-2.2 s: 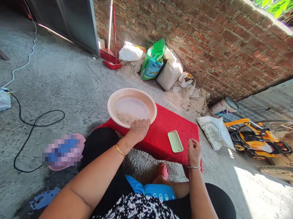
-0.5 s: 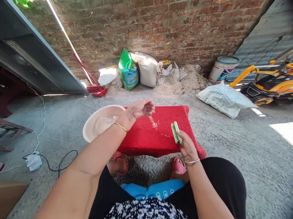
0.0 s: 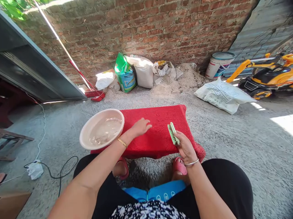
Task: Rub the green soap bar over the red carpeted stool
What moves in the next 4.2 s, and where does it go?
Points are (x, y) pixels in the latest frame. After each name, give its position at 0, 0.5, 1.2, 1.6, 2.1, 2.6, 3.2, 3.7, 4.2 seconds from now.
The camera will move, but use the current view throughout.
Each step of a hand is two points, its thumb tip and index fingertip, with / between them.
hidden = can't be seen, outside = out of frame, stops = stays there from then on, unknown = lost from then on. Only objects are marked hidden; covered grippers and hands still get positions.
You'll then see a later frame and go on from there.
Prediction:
light green scrub brush: (173, 134) (153, 132) (153, 127) (163, 130) (186, 135) (182, 140) (182, 142) (154, 148) (166, 144)
left hand: (151, 125)/(150, 124) (143, 139)/(141, 130) (142, 136)/(141, 130) stops
right hand: (174, 133)/(173, 132) (151, 138)/(152, 132) (149, 133)/(152, 127) (158, 136)/(163, 131) (177, 138)/(185, 135) (175, 145)/(181, 140) (174, 146)/(180, 141) (151, 154)/(153, 146) (160, 151)/(164, 144)

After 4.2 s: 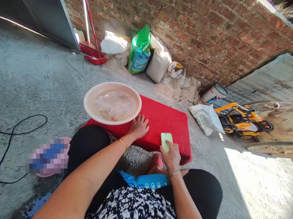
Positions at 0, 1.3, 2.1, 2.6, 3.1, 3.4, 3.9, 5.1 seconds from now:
light green scrub brush: (167, 142) (161, 143) (167, 142) (167, 141) (167, 141) (173, 141) (164, 141) (164, 142)
right hand: (161, 146)/(165, 141) (157, 145)/(160, 141) (163, 143)/(166, 141) (161, 143)/(165, 140) (162, 143)/(165, 141) (167, 142)/(171, 141) (158, 144)/(162, 141) (158, 145)/(162, 141)

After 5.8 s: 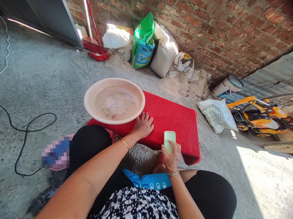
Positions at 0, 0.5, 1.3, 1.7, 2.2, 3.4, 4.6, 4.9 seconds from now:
light green scrub brush: (170, 142) (170, 142) (169, 143) (173, 140) (175, 138) (171, 128) (166, 131) (175, 128)
right hand: (163, 145)/(168, 141) (163, 145)/(168, 141) (162, 146)/(166, 143) (169, 144)/(172, 140) (170, 141)/(174, 137) (166, 131)/(170, 127) (161, 135)/(165, 130) (169, 131)/(173, 128)

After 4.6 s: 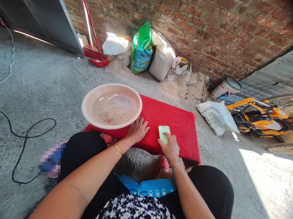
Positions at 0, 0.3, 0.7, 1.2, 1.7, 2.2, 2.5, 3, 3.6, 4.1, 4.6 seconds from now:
light green scrub brush: (164, 134) (173, 132) (165, 132) (168, 132) (182, 136) (168, 136) stops
right hand: (160, 139)/(163, 134) (167, 134)/(172, 131) (161, 136)/(164, 131) (163, 136)/(166, 131) (177, 138)/(181, 135) (164, 139)/(167, 135) stops

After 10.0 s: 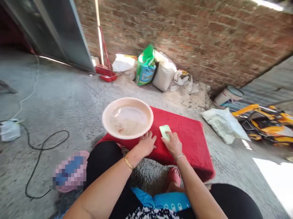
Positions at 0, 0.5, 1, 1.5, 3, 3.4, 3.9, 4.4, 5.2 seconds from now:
light green scrub brush: (165, 133) (204, 145) (177, 129) (190, 130) (163, 134) (205, 152) (163, 149) (195, 162) (187, 158)
left hand: (155, 146)/(155, 138) (156, 146)/(155, 138) (155, 147)/(155, 137) (156, 145)/(155, 138) (161, 139)/(163, 137) (155, 143)/(157, 143) (159, 138)/(161, 136) (151, 148)/(153, 149) (150, 168)/(152, 168)
right hand: (166, 138)/(168, 133) (198, 145)/(202, 144) (175, 133)/(178, 129) (186, 133)/(190, 131) (162, 140)/(165, 137) (198, 154)/(204, 153) (161, 156)/(163, 150) (189, 166)/(195, 162) (183, 164)/(187, 158)

